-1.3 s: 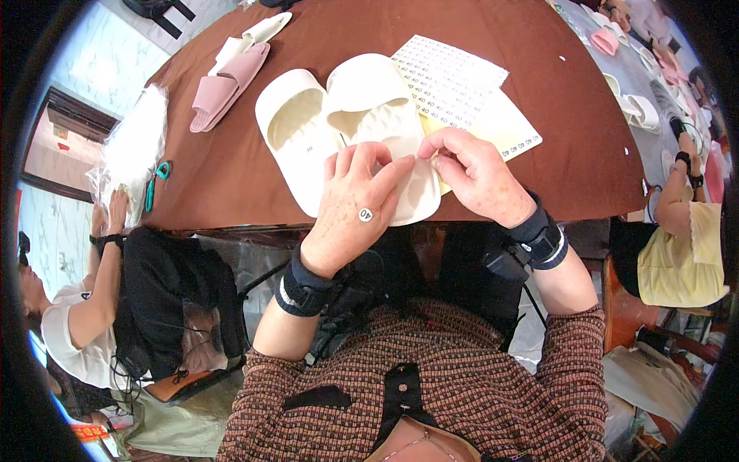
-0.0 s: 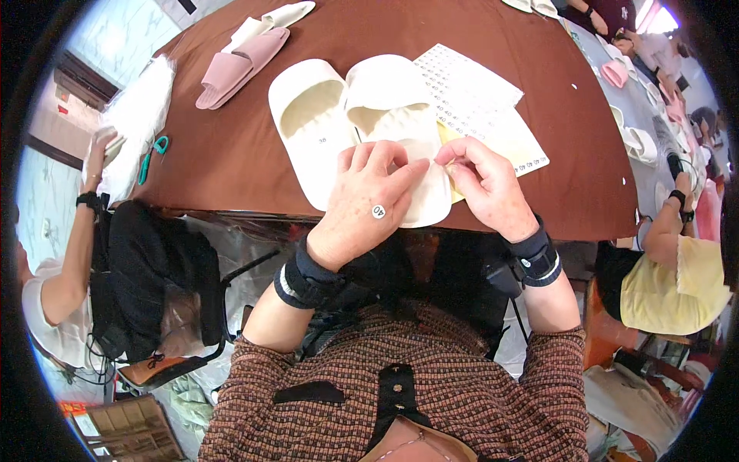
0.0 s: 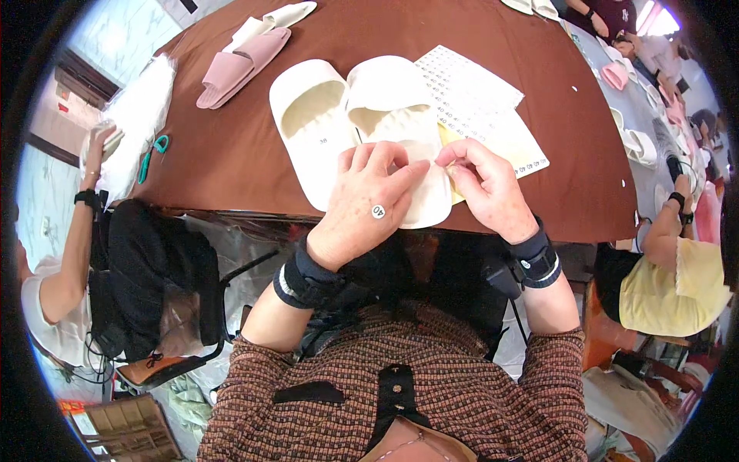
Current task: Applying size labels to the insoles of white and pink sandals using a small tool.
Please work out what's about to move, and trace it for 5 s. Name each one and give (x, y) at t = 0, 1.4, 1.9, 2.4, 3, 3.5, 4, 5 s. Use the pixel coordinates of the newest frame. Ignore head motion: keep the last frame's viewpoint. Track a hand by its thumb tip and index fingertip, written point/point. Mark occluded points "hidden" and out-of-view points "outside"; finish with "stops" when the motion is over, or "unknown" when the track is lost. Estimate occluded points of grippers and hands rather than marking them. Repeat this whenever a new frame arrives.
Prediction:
white slide sandal: (315, 133) (315, 133) (315, 133) (328, 130) (327, 123) (313, 103) (343, 113) (350, 135)
white slide sandal: (398, 134) (398, 134) (398, 134) (398, 134) (417, 127) (503, 36) (467, 92) (470, 132)
left hand: (403, 188)/(422, 165) (103, 417)/(139, 412) (219, 163)/(232, 175) (319, 122)/(308, 86) (311, 113)/(309, 72) (298, 108)/(271, 71) (341, 120)/(307, 74) (339, 156)/(303, 109)
right hand: (458, 169)/(444, 160) (461, 181)/(449, 169) (468, 176)/(457, 166) (448, 95)/(432, 76) (427, 86)/(420, 60) (571, 38)/(567, 42) (552, 104)/(543, 109) (539, 153)/(531, 151)

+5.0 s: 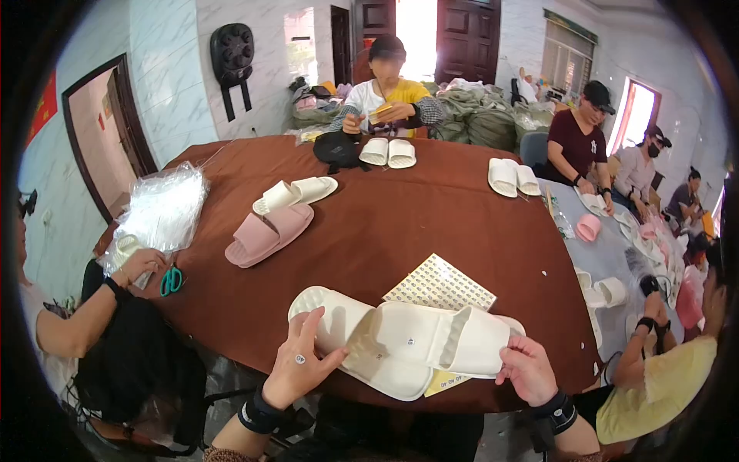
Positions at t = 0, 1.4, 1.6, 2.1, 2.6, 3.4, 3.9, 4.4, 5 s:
white slide sandal: (356, 343) (364, 331) (364, 333) (349, 333) (367, 332) (540, 212) (546, 257) stops
white slide sandal: (448, 340) (421, 342) (419, 346) (400, 347) (418, 352) (561, 253) (553, 282) stops
pink slide sandal: (257, 239) (257, 239) (257, 239) (257, 239) (257, 239) (257, 239) (257, 239) (257, 239) (272, 230)
left hand: (344, 351)/(320, 309) (380, 356)/(361, 326) (378, 359)/(359, 329) (359, 360)/(350, 338) (376, 364)/(381, 347) (302, 345)/(304, 333) (281, 337)/(277, 321) (231, 254)/(236, 258) (253, 238)/(256, 240)
right hand: (503, 349)/(496, 348) (458, 357)/(442, 340) (449, 358)/(433, 340) (427, 363)/(413, 353) (435, 369)/(426, 365) (583, 294)/(577, 282) (537, 334)/(530, 327) (511, 362)/(506, 353) (513, 361)/(508, 360)

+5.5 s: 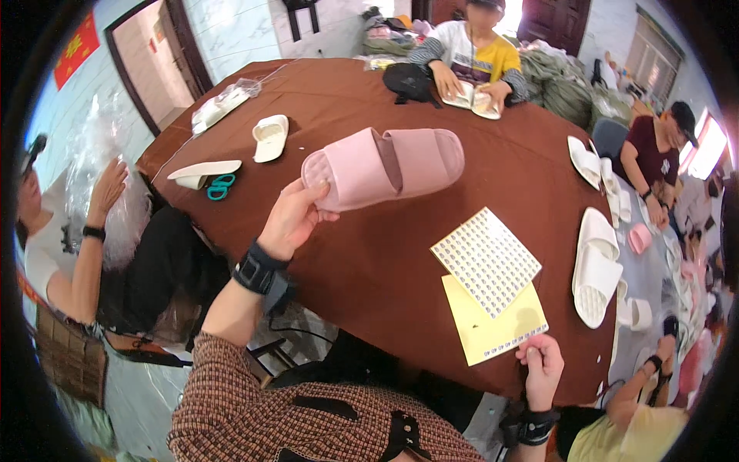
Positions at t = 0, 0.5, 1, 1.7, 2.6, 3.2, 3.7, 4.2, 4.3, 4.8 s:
pink slide sandal: (360, 171) (431, 277) (410, 264) (363, 258) (389, 263) stops
pink slide sandal: (418, 162) (500, 291) (509, 287) (481, 296) (451, 294) stops
left hand: (322, 181)/(332, 173) (384, 268)/(397, 250) (345, 243)/(360, 235) (350, 177)/(360, 171) (395, 343)/(410, 321) (401, 352)/(424, 332) stops
right hand: (531, 348)/(528, 340) (549, 306)/(537, 283) (572, 304)/(556, 294) (543, 254)/(534, 244) (525, 338)/(525, 327) (490, 361)/(489, 345) (486, 363)/(484, 347) (488, 363)/(487, 350) stops

